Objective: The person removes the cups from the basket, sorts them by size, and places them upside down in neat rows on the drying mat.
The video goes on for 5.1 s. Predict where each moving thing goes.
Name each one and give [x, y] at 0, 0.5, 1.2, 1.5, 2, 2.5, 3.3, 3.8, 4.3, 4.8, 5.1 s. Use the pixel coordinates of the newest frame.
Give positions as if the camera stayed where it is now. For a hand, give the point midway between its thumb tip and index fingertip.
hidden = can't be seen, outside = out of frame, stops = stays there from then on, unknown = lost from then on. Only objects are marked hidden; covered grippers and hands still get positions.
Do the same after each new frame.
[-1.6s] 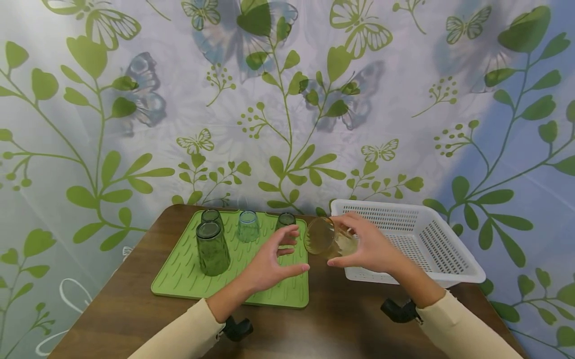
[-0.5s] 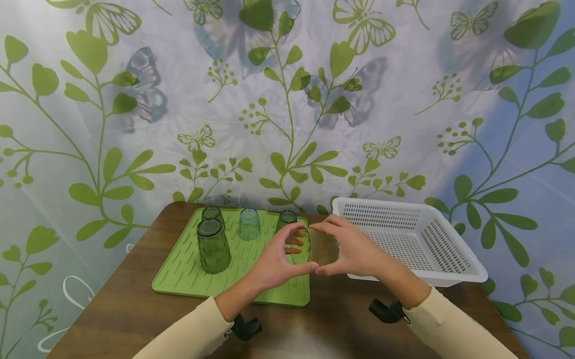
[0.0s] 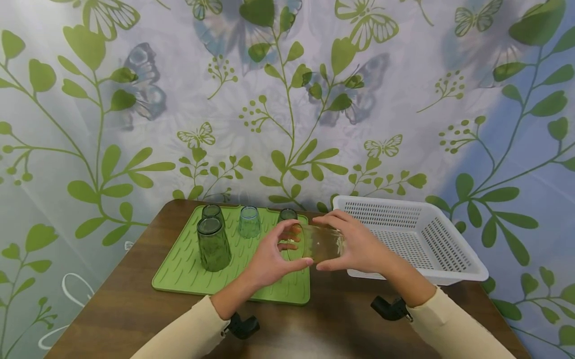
tall yellow glass: [318, 243] [319, 246] [318, 253] [319, 255] [316, 253] [314, 247] [308, 245] [299, 243] [297, 240] [293, 238] [290, 238]
left hand: [310, 240] [304, 242] [297, 249] [297, 252] [289, 248] [263, 244] [210, 247] [180, 249] [177, 252] [183, 256] [183, 261]
right hand: [318, 245] [335, 237] [338, 253] [337, 256] [333, 254] [332, 248] [325, 244] [319, 239] [315, 233] [309, 229] [305, 228]

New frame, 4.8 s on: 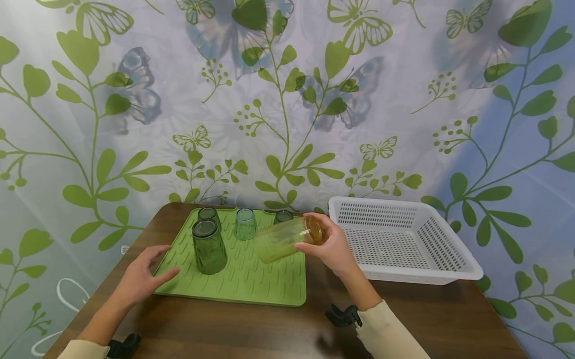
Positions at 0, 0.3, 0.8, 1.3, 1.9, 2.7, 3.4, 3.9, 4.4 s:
tall yellow glass: [287, 239] [285, 239] [281, 239] [277, 239] [272, 241] [268, 244] stops
left hand: [178, 258] [179, 263] [180, 269] [179, 271] unknown
right hand: [304, 230] [300, 229] [295, 228] [289, 228] [281, 228] [271, 230] [268, 230] [266, 231] [263, 233]

